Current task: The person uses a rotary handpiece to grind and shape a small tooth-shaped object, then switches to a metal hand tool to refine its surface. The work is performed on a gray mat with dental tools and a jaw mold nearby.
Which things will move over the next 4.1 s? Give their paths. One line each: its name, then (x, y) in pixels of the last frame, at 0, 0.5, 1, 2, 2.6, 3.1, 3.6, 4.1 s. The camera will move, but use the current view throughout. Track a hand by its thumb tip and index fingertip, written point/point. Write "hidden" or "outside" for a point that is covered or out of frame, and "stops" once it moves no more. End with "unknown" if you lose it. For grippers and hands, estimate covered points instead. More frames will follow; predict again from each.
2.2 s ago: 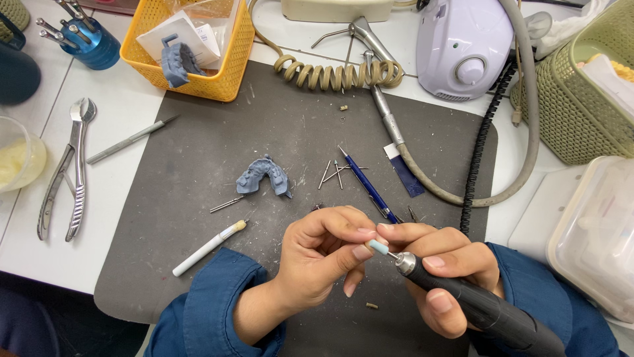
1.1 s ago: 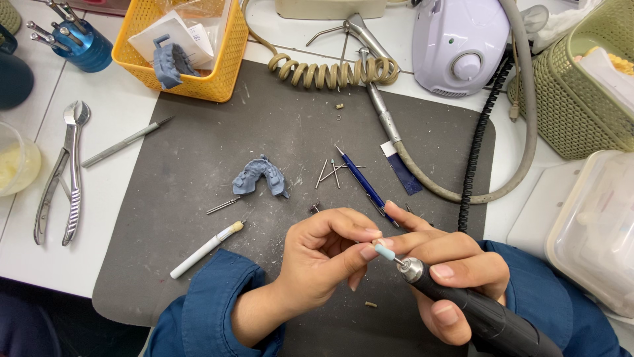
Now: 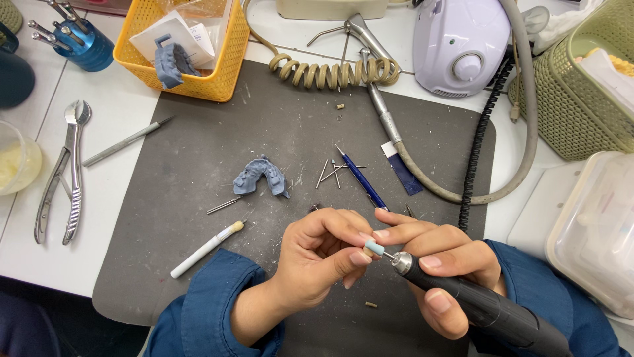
right hand: (434, 287)/(433, 258) (432, 292)/(429, 263) (433, 292)/(432, 263) (433, 287)/(432, 261) (426, 291)/(426, 263) (429, 286)/(432, 260) (419, 290)/(421, 263) (421, 290)/(421, 261)

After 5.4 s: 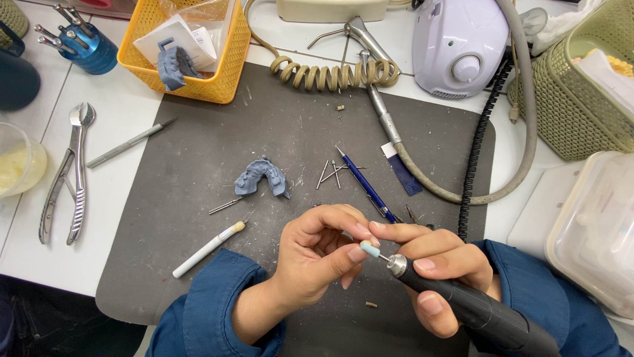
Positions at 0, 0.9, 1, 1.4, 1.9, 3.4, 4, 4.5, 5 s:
black rotary handpiece: (469, 306) (465, 308) (471, 303) (465, 307) (468, 300) (469, 301) (471, 300) (464, 303) (475, 268)
small tooth crown: (366, 244) (363, 247) (364, 248) (363, 245) (363, 245) (362, 244) (364, 244) (361, 241) (356, 231)
left hand: (357, 250)/(359, 233) (357, 253)/(355, 237) (358, 252)/(356, 236) (358, 252)/(356, 236) (358, 249)/(356, 234) (356, 249)/(353, 237) (356, 248)/(361, 233) (356, 246)/(357, 234) (349, 235)/(350, 223)
right hand: (427, 289)/(425, 261) (425, 292)/(423, 264) (431, 287)/(430, 258) (425, 289)/(426, 261) (429, 282)/(430, 254) (432, 285)/(432, 255) (431, 284)/(431, 255) (426, 286)/(424, 259) (441, 245)/(440, 214)

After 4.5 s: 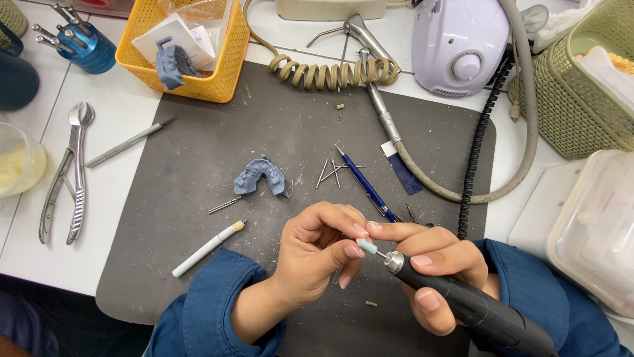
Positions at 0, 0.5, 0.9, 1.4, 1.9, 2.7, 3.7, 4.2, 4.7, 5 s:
black rotary handpiece: (465, 302) (475, 267) (409, 269) (367, 266) stops
small tooth crown: (361, 240) (356, 230) (277, 150) (246, 110) (106, 94) (309, 223) (319, 259) (320, 256) (317, 255) (313, 249)
white pen-shaped holder with beige tip: (210, 247) (210, 247) (210, 247) (210, 247) (210, 247) (334, 262) (342, 280) (353, 294) (358, 289) (360, 278)
left hand: (356, 245)/(356, 233) (349, 234)/(350, 222) (267, 144)/(271, 141) (238, 113)/(238, 102) (95, 107)/(108, 92) (302, 228)/(307, 215) (312, 267)/(317, 251) (314, 261)/(321, 244) (308, 264)/(319, 242) (306, 258)/(315, 240)
right hand: (426, 285)/(424, 257) (441, 243)/(440, 213) (372, 213)/(373, 201) (365, 227)/(348, 208) (268, 245)/(251, 219) (320, 282)/(338, 279) (332, 287)/(341, 255) (342, 291)/(342, 261) (340, 294)/(351, 260) (340, 285)/(352, 252)

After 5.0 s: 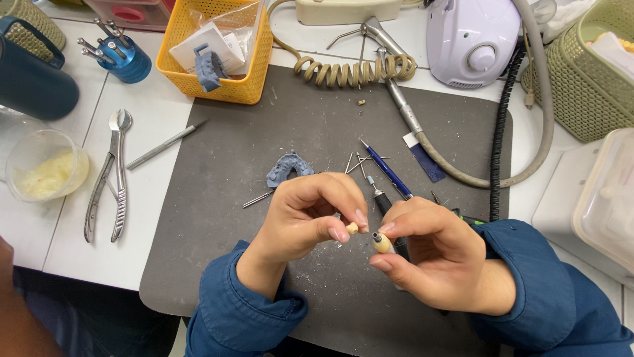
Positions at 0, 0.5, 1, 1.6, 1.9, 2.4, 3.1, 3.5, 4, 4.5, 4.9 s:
small tooth crown: (352, 228) (354, 222) (358, 223) (362, 221) (364, 220) (366, 216) (369, 204) (369, 188) (356, 144) (299, 109) (306, 89)
white pen-shaped holder with beige tip: (390, 261) (393, 247) (395, 246) (389, 240) (393, 239) (396, 234) (404, 225) (401, 209) (379, 172) (338, 162) (337, 141)
blue mechanical pencil: (389, 173) (389, 173) (389, 173) (389, 173) (389, 173) (389, 173) (389, 173) (389, 173) (389, 173) (393, 174) (382, 154)
left hand: (347, 237)/(353, 220) (353, 230)/(349, 217) (359, 235)/(354, 216) (365, 233)/(356, 219) (363, 230)/(361, 218) (361, 219)/(369, 209) (360, 209)/(366, 198) (366, 195)/(368, 184) (357, 165)/(355, 141) (300, 126)/(301, 110) (304, 104)/(306, 89)
right hand: (376, 263)/(388, 230) (376, 258)/(387, 226) (378, 253)/(384, 224) (376, 249)/(384, 224) (377, 250)/(388, 224) (381, 248)/(390, 224) (413, 254)/(403, 224) (401, 233)/(396, 205) (378, 181)/(373, 163) (379, 150)/(375, 128) (373, 144)/(356, 125)

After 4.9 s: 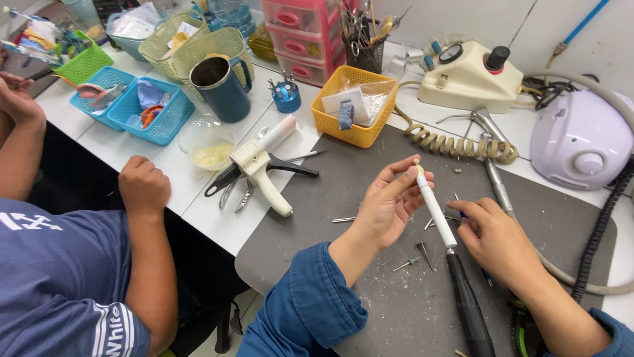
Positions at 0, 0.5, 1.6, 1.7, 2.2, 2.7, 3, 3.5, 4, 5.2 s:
small tooth crown: (416, 161) (426, 160) (426, 156) (427, 158) (422, 188) (404, 202) (384, 188) (332, 170) (439, 206) (394, 251)
white pen-shaped holder with beige tip: (436, 209) (441, 207) (437, 206) (437, 208) (420, 251) (392, 272) (371, 259) (318, 239) (419, 271) (371, 306)
blue mechanical pencil: (472, 238) (471, 214) (463, 191) (461, 200) (456, 208) stops
metal scalpel: (296, 157) (296, 157) (296, 157) (296, 157) (296, 157) (296, 157) (296, 157) (296, 157) (296, 157) (335, 160)
left hand: (411, 171)/(415, 160) (419, 170)/(426, 160) (416, 167)/(425, 156) (417, 167)/(427, 156) (411, 200)/(424, 185) (389, 214)/(407, 196) (366, 201)/(387, 184) (319, 183)/(334, 169) (424, 212)/(442, 198) (373, 255)/(396, 242)
right hand: (463, 226)/(451, 204) (484, 201)/(475, 190) (475, 203)/(477, 193) (472, 204)/(474, 190) (541, 221)/(540, 202) (509, 266)/(507, 250) (475, 254)/(468, 239) (427, 286)/(412, 264) (435, 287)/(429, 271) (352, 177)/(356, 172)

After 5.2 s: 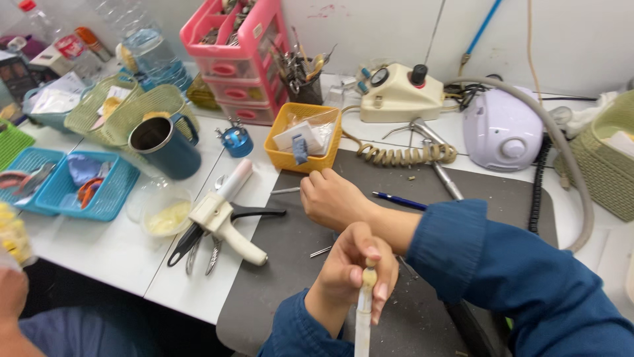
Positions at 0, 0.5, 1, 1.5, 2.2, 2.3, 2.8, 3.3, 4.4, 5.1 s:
small tooth crown: (371, 262) (403, 276) (407, 268) (407, 273) (408, 276) (407, 275) (407, 277) stops
white pen-shaped holder with beige tip: (364, 322) (409, 340) (426, 338) (426, 342) (424, 344) (424, 343) (423, 344) (420, 346) (415, 346) (415, 347)
metal scalpel: (295, 189) (576, 223) (550, 299) (547, 304) (542, 313) (541, 314) (539, 316) (523, 329) (510, 332) (508, 330)
left hand: (353, 271)/(370, 253) (390, 291)/(400, 268) (400, 286)/(399, 262) (401, 290)/(400, 266) (400, 295)/(400, 269) (401, 293)/(399, 268) (399, 294)/(398, 271) stops
right hand: (315, 201)/(318, 195) (465, 244)/(477, 223) (454, 294)/(472, 282) (449, 302)/(468, 285) (448, 308)/(469, 291) (447, 306)/(469, 291) (446, 307)/(470, 294) (439, 325)/(465, 305) (437, 323)/(461, 306) (434, 323)/(459, 306)

